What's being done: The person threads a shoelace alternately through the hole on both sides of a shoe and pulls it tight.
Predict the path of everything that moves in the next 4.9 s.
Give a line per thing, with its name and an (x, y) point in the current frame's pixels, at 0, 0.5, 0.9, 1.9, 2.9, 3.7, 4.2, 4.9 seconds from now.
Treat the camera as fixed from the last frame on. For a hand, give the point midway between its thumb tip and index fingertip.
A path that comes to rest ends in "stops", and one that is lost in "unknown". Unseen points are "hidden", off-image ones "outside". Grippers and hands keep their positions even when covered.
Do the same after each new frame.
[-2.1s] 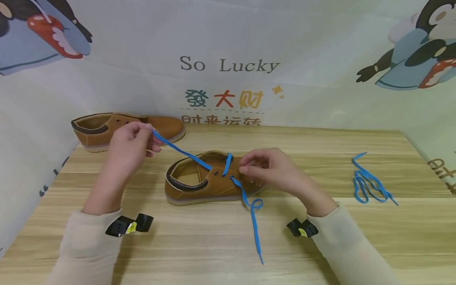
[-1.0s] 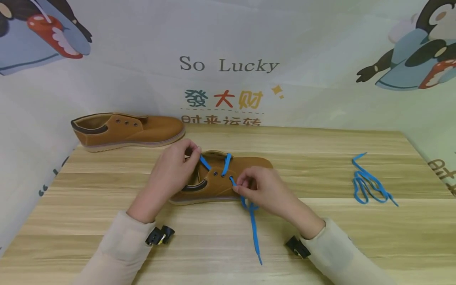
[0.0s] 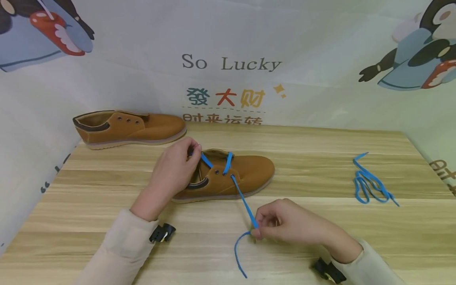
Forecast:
blue shoelace: (233, 177) (233, 177) (233, 178) (234, 179) (234, 178) (233, 178) (229, 173) (226, 170)
left hand: (197, 149) (197, 148) (197, 148) (197, 148) (195, 148) (203, 141) (214, 153) (214, 153)
right hand: (250, 229) (270, 258) (282, 247) (274, 233) (264, 233) (234, 160) (218, 135) (214, 136)

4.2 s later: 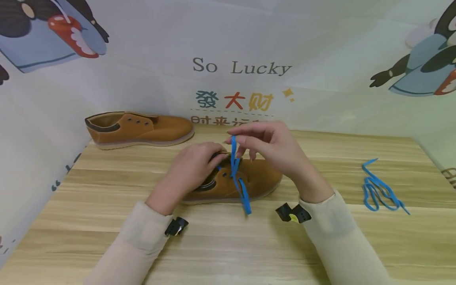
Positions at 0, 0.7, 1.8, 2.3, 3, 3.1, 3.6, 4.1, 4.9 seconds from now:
left hand: (222, 155) (222, 155) (221, 153) (220, 158) (218, 153) (217, 156) (221, 163) (221, 161) (213, 168)
right hand: (227, 138) (223, 139) (225, 146) (225, 146) (225, 148) (225, 148) (224, 151) (225, 152) (229, 149)

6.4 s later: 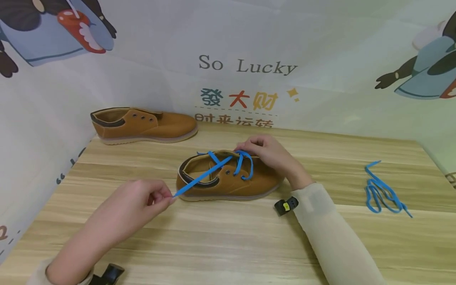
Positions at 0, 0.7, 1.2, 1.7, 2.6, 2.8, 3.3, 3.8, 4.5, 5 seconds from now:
blue shoelace: (235, 164) (236, 164) (236, 164) (236, 164) (225, 166) (228, 157) (225, 157) (226, 158) (226, 157) (230, 159)
left hand: (171, 197) (159, 200) (142, 208) (156, 216) (211, 154) (222, 156) (217, 161) (222, 156) (220, 158) (222, 164)
right hand: (233, 149) (233, 154) (230, 152) (230, 151) (224, 162) (225, 168) stops

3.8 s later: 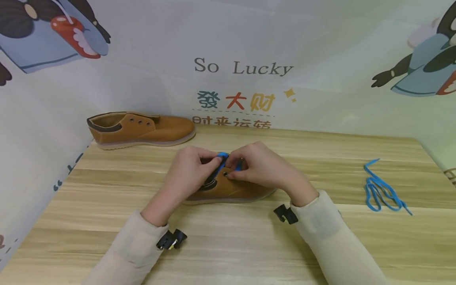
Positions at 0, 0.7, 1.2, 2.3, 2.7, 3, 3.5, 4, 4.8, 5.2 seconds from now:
blue shoelace: (224, 160) (224, 159) (228, 161) (228, 165) (228, 166) (228, 168) (226, 173) (235, 172) (232, 173) (231, 173)
left hand: (220, 158) (218, 161) (220, 166) (215, 170) (215, 173) (217, 176) stops
right hand: (222, 172) (223, 173) (224, 174) (227, 181) (224, 185) (223, 187) (224, 193) (210, 219) (201, 258) (201, 249)

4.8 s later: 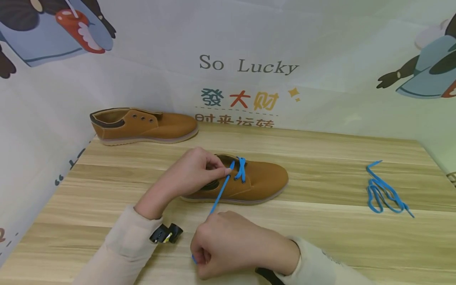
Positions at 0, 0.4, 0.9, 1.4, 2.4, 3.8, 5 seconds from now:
left hand: (223, 174) (223, 173) (219, 160) (202, 143) (206, 146) (214, 148) (218, 164)
right hand: (203, 256) (203, 247) (206, 205) (224, 155) stops

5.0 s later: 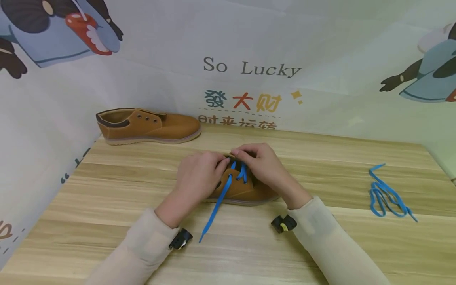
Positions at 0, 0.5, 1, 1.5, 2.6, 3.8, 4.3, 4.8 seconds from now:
left hand: (221, 164) (222, 161) (220, 153) (220, 155) (220, 156) (220, 156) (215, 151) (141, 123)
right hand: (226, 152) (227, 152) (231, 146) (226, 148) (234, 119) (250, 155) (242, 172) (243, 169)

